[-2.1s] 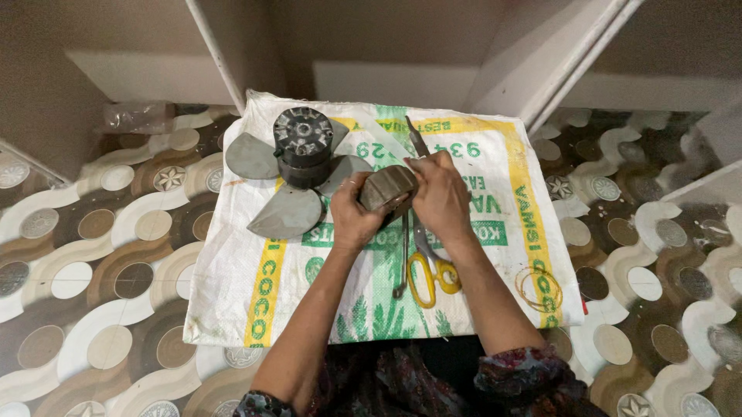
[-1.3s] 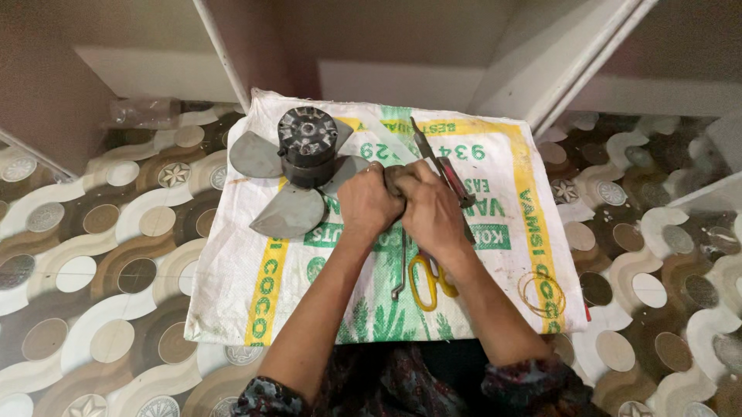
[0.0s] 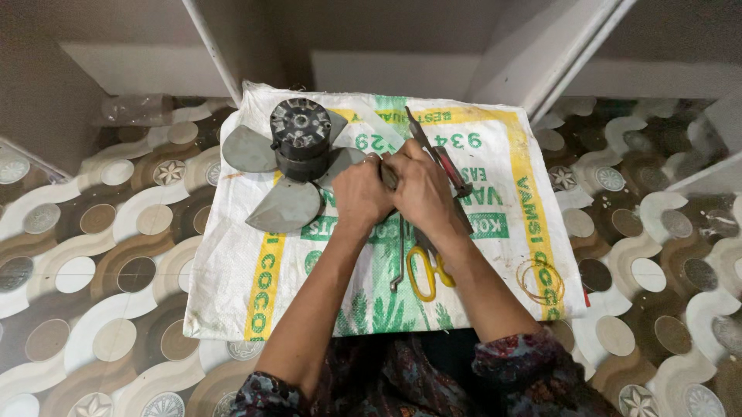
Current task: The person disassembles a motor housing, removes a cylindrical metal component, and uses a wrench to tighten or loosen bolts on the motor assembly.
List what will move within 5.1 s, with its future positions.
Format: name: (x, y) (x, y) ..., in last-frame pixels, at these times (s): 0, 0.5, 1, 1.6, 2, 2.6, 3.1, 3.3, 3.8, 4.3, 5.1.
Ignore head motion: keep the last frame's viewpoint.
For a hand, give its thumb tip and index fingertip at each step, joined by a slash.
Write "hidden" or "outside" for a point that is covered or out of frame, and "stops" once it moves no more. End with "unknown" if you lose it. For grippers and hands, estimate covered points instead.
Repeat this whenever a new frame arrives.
left hand: (398, 178)/(379, 171) (393, 179)/(379, 173) (393, 178)/(377, 175) (396, 173)/(379, 175) (403, 178)/(380, 175) (404, 185)/(376, 174) (405, 174)/(380, 174) (396, 180)/(375, 174) (393, 173)/(376, 173) (389, 166)/(378, 171) (395, 173)/(376, 171)
right hand: (398, 178)/(387, 166) (405, 182)/(385, 165) (410, 195)/(392, 174) (402, 186)/(389, 164) (404, 183)/(396, 166) (411, 186)/(405, 170) (411, 185)/(396, 168) (405, 183)/(393, 166) (410, 194)/(393, 174) (406, 193)/(386, 167) (408, 186)/(392, 163)

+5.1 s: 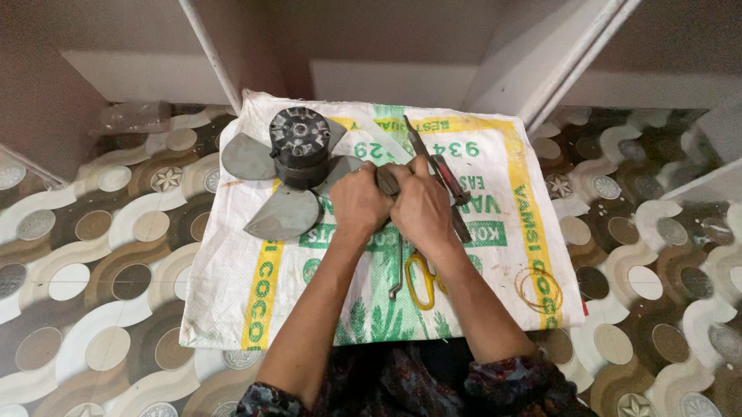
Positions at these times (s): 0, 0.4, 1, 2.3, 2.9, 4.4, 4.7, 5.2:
left hand: (395, 180)/(376, 178) (392, 180)/(379, 177) (397, 182)/(380, 182) (396, 176)/(369, 149) (394, 182)/(379, 178) stops
right hand: (408, 194)/(392, 171) (397, 192)/(392, 167) (409, 209)/(397, 176) (410, 192)/(396, 169) (410, 193)/(396, 174) (406, 192)/(392, 173) (410, 199)/(392, 169) (406, 194)/(395, 172)

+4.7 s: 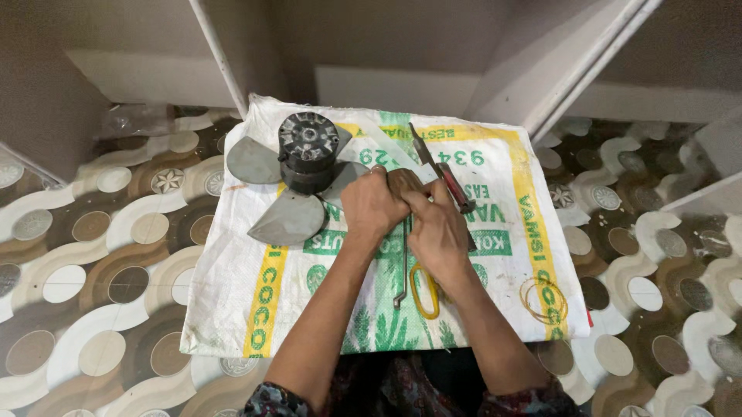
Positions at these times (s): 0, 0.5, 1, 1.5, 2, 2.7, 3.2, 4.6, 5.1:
brown metal motor stator core: (400, 189) (395, 189) (395, 189) (398, 189) (398, 190) (382, 200) stops
small folded strip of sandpaper: hidden hidden hidden hidden hidden (393, 186) (381, 181) (378, 185) (374, 182)
left hand: (398, 190)/(383, 186) (403, 182)/(385, 189) (401, 182)/(384, 185) (406, 192)/(382, 188) (396, 179)/(384, 187) (403, 214)/(366, 170) (400, 196)/(372, 179) (382, 191)/(373, 192) (385, 195)/(374, 192)
right hand: (416, 209)/(399, 179) (412, 204)/(401, 181) (401, 199)/(400, 174) (419, 200)/(407, 177) (405, 200)/(395, 178) (409, 198)/(398, 185) (403, 195)/(388, 179) (390, 203)/(386, 189) (388, 202)/(382, 186)

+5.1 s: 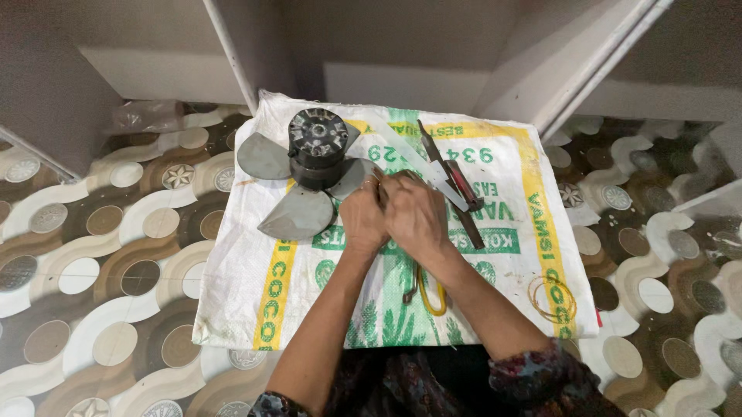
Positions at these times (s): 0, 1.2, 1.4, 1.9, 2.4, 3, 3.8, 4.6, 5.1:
right hand: (394, 197)/(388, 181) (400, 207)/(394, 189) (391, 185)/(387, 184) (407, 184)/(409, 185) (409, 192)/(410, 186) (399, 206)/(397, 179) (413, 196)/(405, 189) (403, 183)/(398, 177) (393, 196)/(391, 182)

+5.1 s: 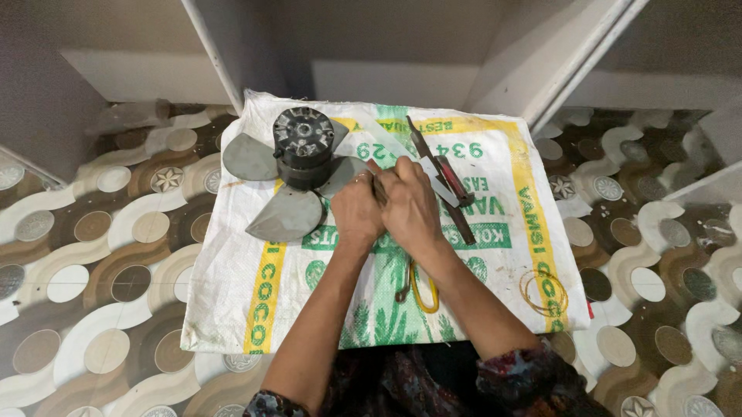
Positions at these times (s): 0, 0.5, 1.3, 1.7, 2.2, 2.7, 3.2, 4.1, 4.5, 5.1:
small folded strip of sandpaper: (374, 169) (380, 180) (401, 158) (385, 170) (381, 179) (378, 177) (374, 169) (381, 173) (386, 168) (378, 163)
left hand: (387, 184)/(373, 187) (384, 179)/(372, 186) (413, 204)/(374, 199) (399, 182)/(376, 175) (387, 180)/(376, 180) (396, 189)/(376, 185) (395, 188)/(375, 184) (391, 181)/(375, 183) (398, 185)/(373, 189) (388, 183)/(373, 187)
right hand: (384, 192)/(382, 178) (393, 198)/(383, 174) (414, 173)/(407, 169) (400, 182)/(395, 169) (393, 195)/(390, 178) (394, 183)/(389, 178) (394, 179)/(391, 180) (391, 181)/(392, 183) (398, 173)/(395, 172) (389, 180)/(389, 178)

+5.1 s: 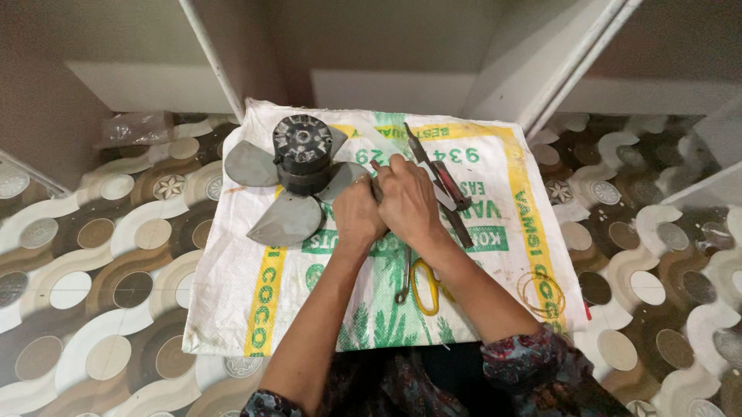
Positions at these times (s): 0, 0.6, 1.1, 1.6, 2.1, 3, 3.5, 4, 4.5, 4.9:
brown metal motor stator core: (380, 190) (387, 189) (381, 189) (378, 187) (393, 198) (383, 189) (387, 188) (383, 192) (394, 191) (388, 189)
small folded strip of sandpaper: (377, 168) (376, 184) (374, 178) (370, 168) (399, 165) (384, 170) (383, 177) (381, 173) (403, 159) (382, 178)
left hand: (387, 188)/(372, 191) (384, 187)/(372, 189) (384, 182)/(372, 188) (392, 196)/(374, 194) (413, 217)/(377, 194) (398, 184)/(373, 184) (392, 186)/(375, 182) (395, 189)/(377, 190) (407, 208)/(376, 191) (392, 191)/(378, 176)
right hand: (387, 185)/(388, 182) (394, 195)/(385, 191) (368, 204)/(385, 185) (382, 182)/(383, 179) (411, 171)/(405, 168) (394, 183)/(394, 177) (395, 188)/(395, 187) (396, 183)/(394, 186) (415, 170)/(415, 166) (400, 199)/(383, 167)

